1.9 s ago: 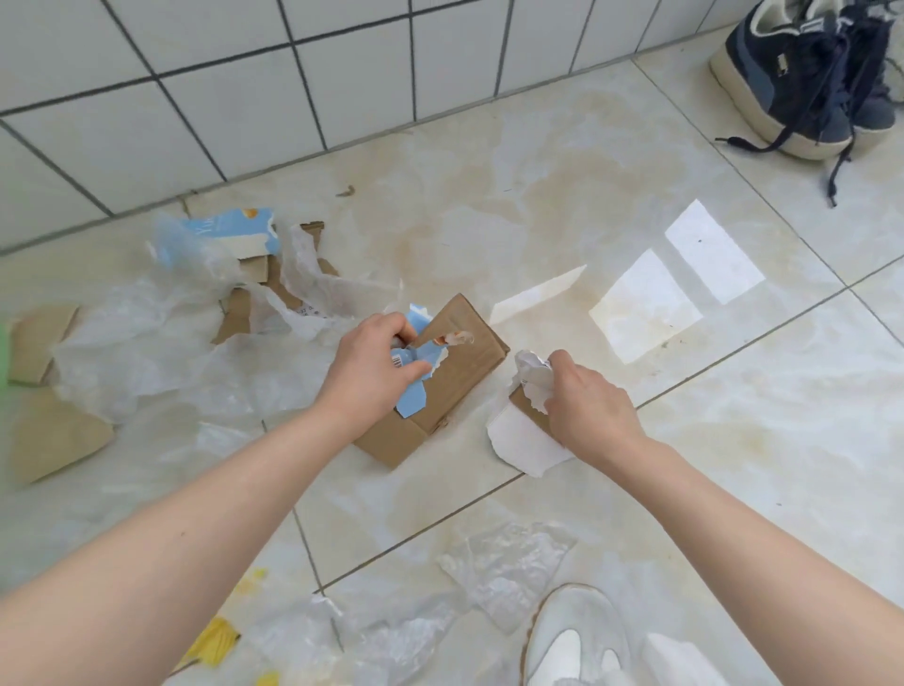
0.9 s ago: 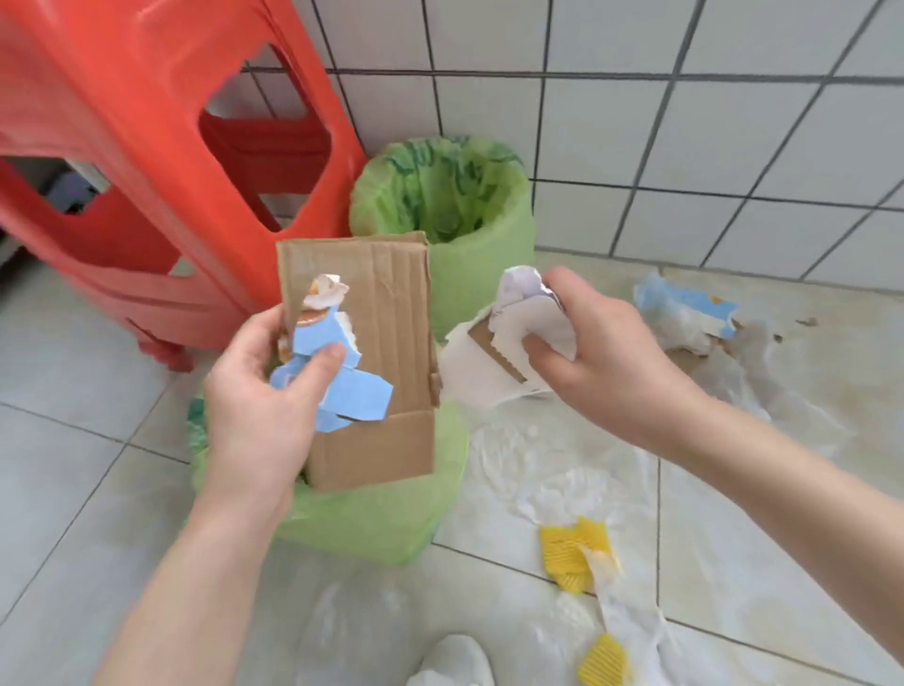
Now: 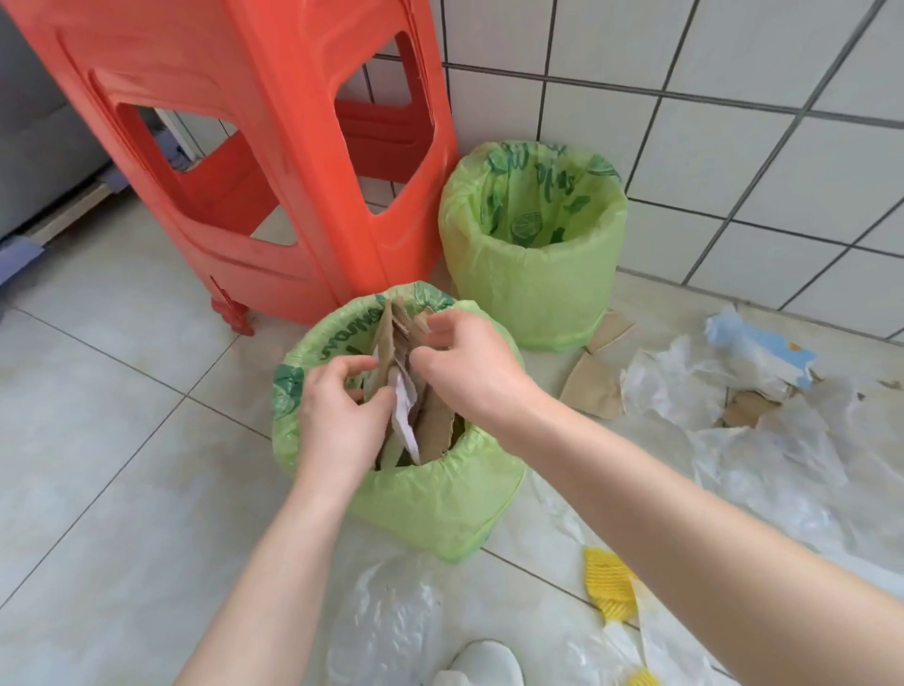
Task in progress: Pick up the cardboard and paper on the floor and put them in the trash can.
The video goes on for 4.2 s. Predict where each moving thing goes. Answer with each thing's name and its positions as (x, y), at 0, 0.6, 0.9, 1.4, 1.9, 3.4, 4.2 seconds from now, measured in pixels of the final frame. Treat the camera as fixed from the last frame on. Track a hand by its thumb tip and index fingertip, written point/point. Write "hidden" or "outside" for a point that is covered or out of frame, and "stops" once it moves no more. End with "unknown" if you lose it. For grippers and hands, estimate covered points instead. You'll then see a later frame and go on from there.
white paper and cardboard scraps: (407, 403) (397, 421) (397, 421) (397, 421) hidden hidden hidden
large tan paper piece: (592, 386) (592, 386) (592, 386) (592, 386) (592, 386) (585, 382) (645, 354)
long brown cardboard piece: (751, 407) (751, 407) (751, 407) (751, 407) (751, 407) (784, 414) (822, 452)
left hand: (390, 383)/(380, 359) (547, 410)/(563, 380) (643, 514)/(644, 478) (667, 612)/(665, 560) (715, 468)/(727, 439) (585, 398)/(570, 358) (642, 359)/(636, 352)
right hand: (419, 347)/(426, 316) (631, 416)/(615, 396) (758, 529)/(767, 480) (839, 655)/(850, 632) (817, 489)/(830, 437) (819, 416)/(843, 429) (889, 443)/(872, 442)

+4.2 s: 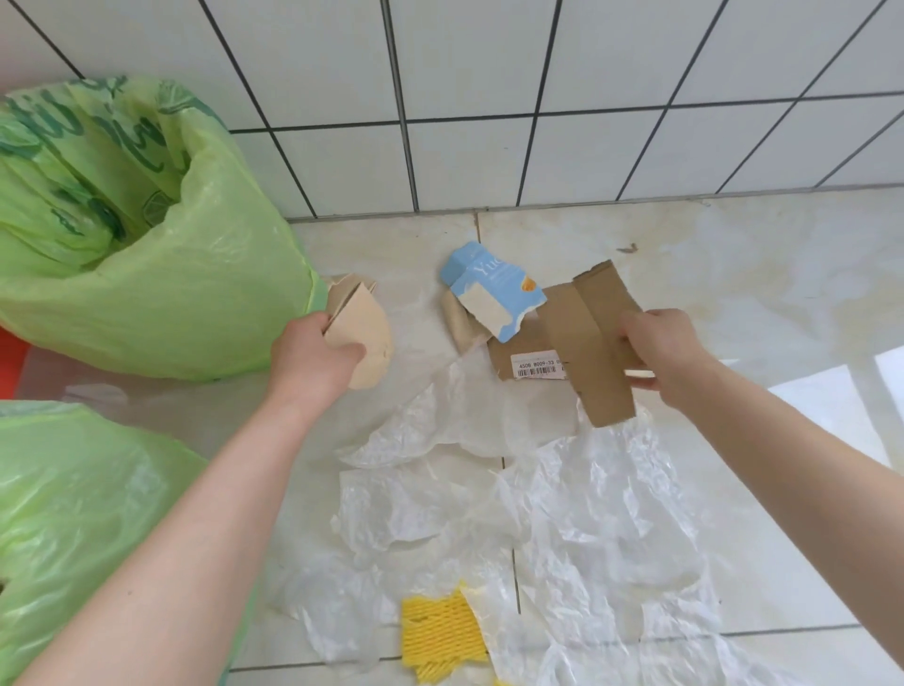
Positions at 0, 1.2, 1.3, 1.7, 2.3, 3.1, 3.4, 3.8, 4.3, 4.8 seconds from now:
large tan paper piece: (360, 337) (386, 325) (390, 326) (390, 340) (382, 334) (487, 286) (487, 296) (492, 294) (383, 310) (222, 413)
small tan paper piece: (343, 291) hidden hidden (347, 370) (359, 377) (486, 329) (469, 332) (445, 336) (412, 341) hidden
rounded tan paper piece: (463, 322) (463, 322) (463, 322) (463, 322) (463, 322) (463, 322) (515, 317) (525, 309) (432, 317) outside
long brown cardboard piece: (590, 344) (489, 321) (488, 322) (487, 315) (597, 306) (574, 369) (571, 384) (567, 389) (561, 327) (412, 372)
flattened blue carton: (492, 289) (476, 261) (480, 260) (474, 249) (628, 238) (523, 320) (520, 332) (529, 327) (526, 247) (351, 242)
cardboard piece with barcode label: (531, 354) (531, 354) (531, 354) (531, 354) (531, 354) (531, 354) (524, 349) (527, 349) (525, 273) outside
left hand: (359, 344)/(352, 336) (384, 319)/(369, 294) (383, 319)/(370, 294) (392, 339)/(372, 331) (379, 341)/(366, 335) (489, 289)/(456, 261) (492, 315)/(449, 285) (500, 311)/(461, 278) (403, 323)/(356, 293) (229, 447)/(160, 383)
right hand: (622, 329)/(612, 330) (496, 312)/(515, 282) (502, 310)/(512, 281) (518, 294)/(506, 276) (625, 296)/(641, 274) (577, 355)/(578, 320) (572, 369)/(577, 327) (572, 374)/(583, 337) (583, 300)/(582, 281) (414, 338)/(407, 294)

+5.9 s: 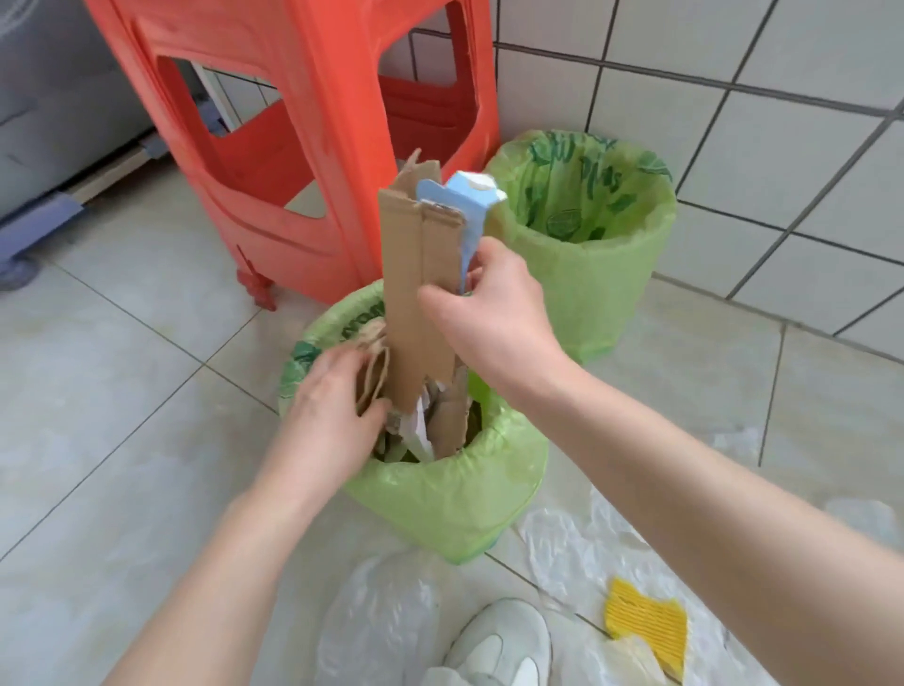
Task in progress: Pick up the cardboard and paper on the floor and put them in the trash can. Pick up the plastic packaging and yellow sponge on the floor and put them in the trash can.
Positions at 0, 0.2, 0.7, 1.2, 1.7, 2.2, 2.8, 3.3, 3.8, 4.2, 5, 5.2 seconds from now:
large tan paper piece: (373, 368) (345, 361) (345, 364) (359, 360) (383, 402) (351, 402) (351, 402) (351, 402) (351, 402) (351, 402) hidden hidden
long brown cardboard piece: (420, 290) (387, 308) (388, 360) (387, 366) (397, 359) (384, 360) (384, 360) (384, 360) (384, 360) (384, 360) hidden hidden
flattened blue carton: (463, 205) (418, 197) (411, 272) (391, 281) (414, 300) (404, 348) (404, 348) (404, 348) (404, 348) (404, 348) hidden hidden
cardboard piece with barcode label: (412, 175) (358, 186) (383, 260) (365, 275) (385, 287) (398, 304) hidden hidden hidden hidden hidden hidden
small clear plastic bag: (379, 620) (379, 620) (379, 620) (379, 620) (379, 620) (379, 620) (398, 601) (417, 579) (557, 557) outside (512, 664) (504, 650)
left hand: (377, 401)/(368, 350) (337, 387)/(346, 360) (331, 373)/(325, 356) (360, 388)/(349, 373) (386, 401)/(383, 387) (424, 510)/(429, 517) (397, 654)/(390, 586) (401, 624)/(424, 598) (569, 596)/(589, 580) outside outside outside
right hand: (421, 289)/(429, 274) (389, 282)/(398, 275) (382, 326)/(414, 328) (395, 322)/(408, 283) (422, 382)/(419, 315) (541, 496)/(526, 452) outside/(607, 610) (716, 663)/(723, 670) outside outside outside outside

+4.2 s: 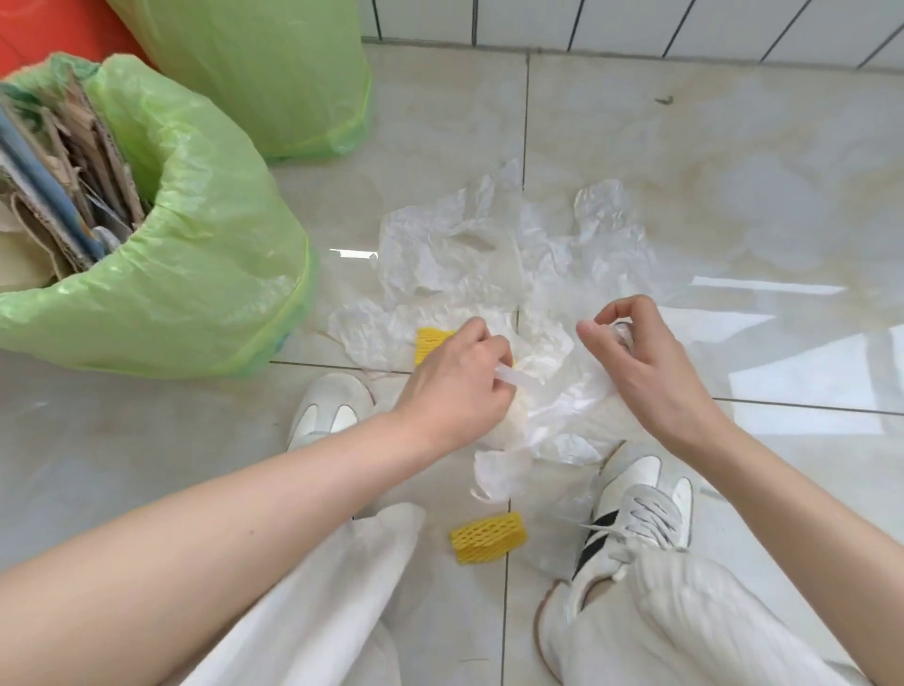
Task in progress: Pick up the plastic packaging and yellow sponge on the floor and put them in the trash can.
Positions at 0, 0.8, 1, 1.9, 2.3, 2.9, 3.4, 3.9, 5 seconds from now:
wide yellow foam net: (435, 345) (435, 345) (435, 345) (435, 345) (435, 345) (435, 345) (435, 345) (435, 345) (469, 356)
yellow foam net sleeve: (499, 392) (499, 392) (499, 392) (499, 392) (499, 392) (499, 392) (499, 392) (535, 330) (582, 334)
small yellow foam net sleeve: (487, 537) (487, 537) (487, 537) (487, 537) (506, 559) (495, 466) hidden hidden hidden
small clear plastic bag: (511, 376) (368, 435) (363, 431) (400, 493) (391, 488) (475, 445) (440, 331) hidden (459, 346)
large translucent plastic sheet: (554, 389) (551, 422) (543, 423) (612, 374) (601, 409) (594, 399) (570, 328) (548, 376) (537, 438)
clear plastic scrap: (558, 516) (558, 516) (558, 516) (542, 497) (531, 502) (496, 441) (449, 329) hidden hidden
crinkled clear plastic scrap: (370, 332) (370, 332) (370, 332) (370, 332) (370, 332) (370, 332) (370, 332) (389, 333) (473, 328)
left hand: (499, 369)/(509, 362) (473, 443)/(506, 401) (431, 467)/(465, 436) (520, 576)/(562, 505) (502, 539)/(504, 495) (478, 459)/(480, 441) (416, 334)/(448, 300) (397, 360)/(370, 317) (445, 356)/(455, 316)
right hand: (584, 318)/(596, 329) (573, 509)/(591, 455) (571, 498)/(584, 467) (633, 404)/(647, 352) (574, 457)/(615, 407) (617, 406)/(621, 384) (597, 305)/(608, 273) (525, 348)/(540, 314) (521, 413)/(564, 350)

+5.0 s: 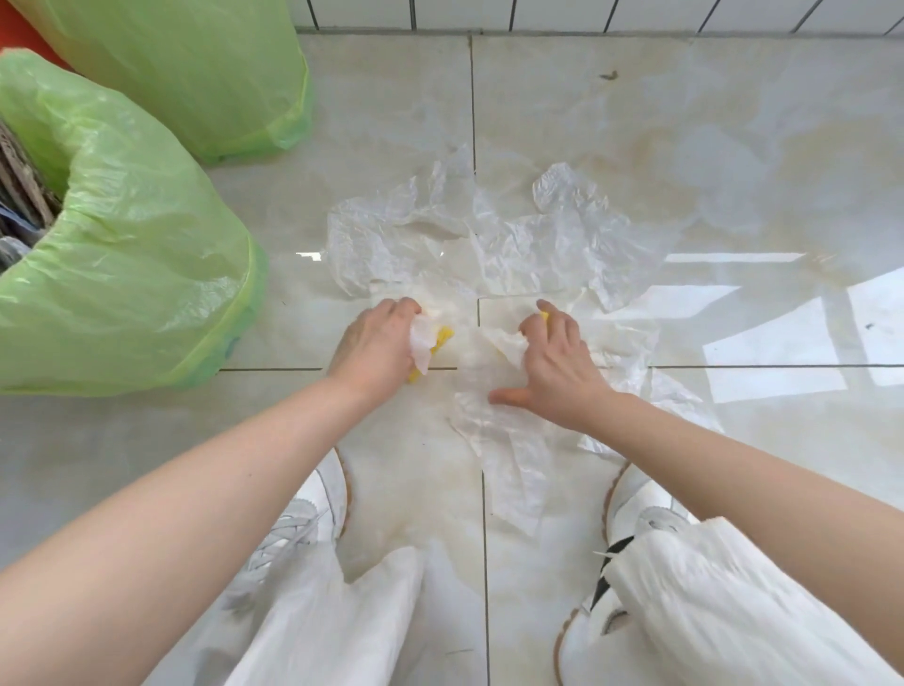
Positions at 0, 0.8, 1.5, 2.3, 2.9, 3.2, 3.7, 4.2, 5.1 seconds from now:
wide yellow foam net: (431, 348) (437, 352) (337, 177) outside outside outside outside outside hidden
yellow foam net sleeve: (542, 315) (524, 321) (507, 133) outside outside outside stops
small clear plastic bag: (422, 339) (369, 269) (305, 184) outside outside hidden hidden hidden hidden
large translucent plastic sheet: (506, 424) (508, 414) (457, 186) outside outside outside outside outside hidden
clear plastic scrap: hidden hidden (310, 175) outside hidden hidden hidden hidden hidden
crinkled clear plastic scrap: (431, 318) (327, 362) (303, 151) outside outside outside outside hidden hidden
crumpled clear plastic wrapper: (678, 403) (678, 403) (678, 403) (678, 403) (678, 403) (678, 403) (678, 403) (678, 403) (689, 349)
thin clear plastic scrap: hidden hidden (415, 334) (415, 334) (415, 334) (415, 334) (415, 334) (415, 334) (454, 350)
left hand: (405, 350)/(413, 308) (380, 348)/(413, 323) (316, 215)/(295, 180) outside outside outside (282, 32)/(296, 19) (426, 303)/(439, 272) (445, 342)/(446, 347)
right hand: (487, 401)/(525, 334) (527, 363)/(514, 337) (491, 167)/(495, 118) outside outside outside (433, 84)/(417, 85) (595, 353)/(590, 324) (691, 363)/(680, 359)

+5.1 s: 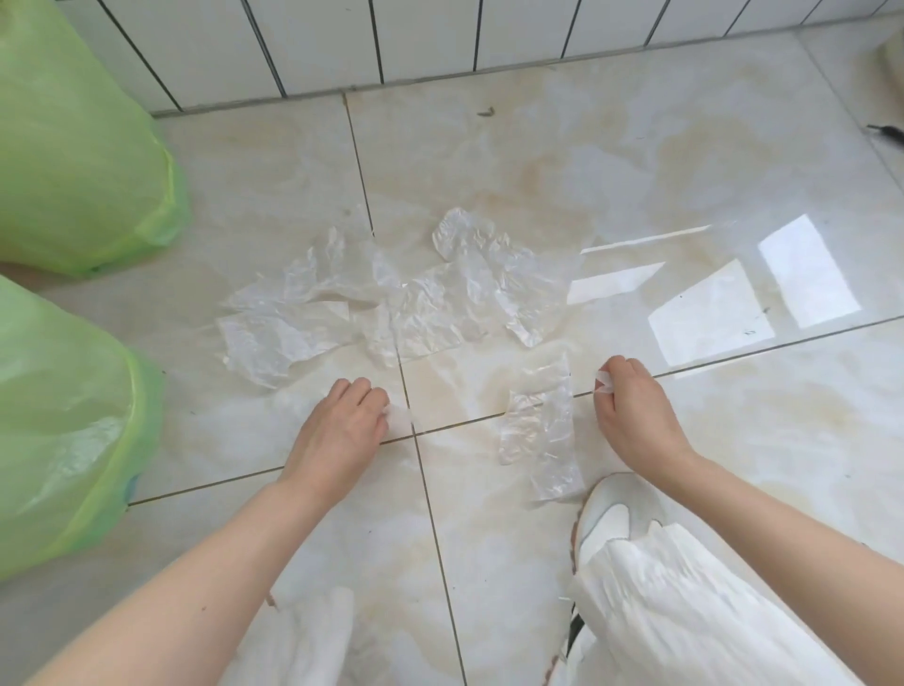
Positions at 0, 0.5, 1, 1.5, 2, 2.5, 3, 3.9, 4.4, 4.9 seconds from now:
crumpled clear plastic wrapper: (605, 382) (561, 404) (519, 425) (511, 409) (502, 394) (495, 380) (510, 341) (447, 292) (411, 263) outside
small clear plastic wrapper: (541, 424) (537, 406) (496, 470) (473, 522) (490, 456) (502, 408) (514, 361) (462, 316) (434, 291) (69, 37)
thin clear plastic scrap: (391, 413) (391, 398) (390, 382) (389, 366) (378, 365) (368, 365) (359, 365) (340, 318) (329, 292) outside
crumpled translucent plastic piece: (282, 339) (283, 337) (311, 402) (381, 371) (373, 366) (366, 362) (360, 358) (332, 311) (316, 284) outside
wrinkled clear plastic piece: (431, 311) (431, 311) (431, 311) (431, 311) (436, 327) (427, 384) (374, 349) (350, 323) (336, 308) outside
long clear plastic piece: (322, 276) (322, 276) (322, 276) (322, 276) (322, 276) (322, 276) (322, 276) (377, 298) (333, 338) outside
clear plastic bag: (501, 273) (501, 273) (501, 273) (501, 273) (501, 273) (501, 273) (501, 273) (475, 245) (423, 277) (86, 59)
left hand: (371, 419)/(372, 426) (319, 357)/(298, 331) (291, 456)/(330, 432) (373, 377)/(381, 351) (394, 388)/(412, 321) (380, 398)/(388, 385) (340, 366)/(339, 358) (334, 315)/(352, 279) (294, 292)/(309, 284) outside
right hand: (613, 389)/(603, 386) (533, 438)/(576, 399) (541, 433)/(521, 417) (479, 476)/(463, 440) (498, 466)/(479, 425) (541, 416)/(505, 394) (532, 346)/(510, 331) (509, 292)/(497, 263) (434, 286)/(412, 277) (94, 64)/(56, 47)

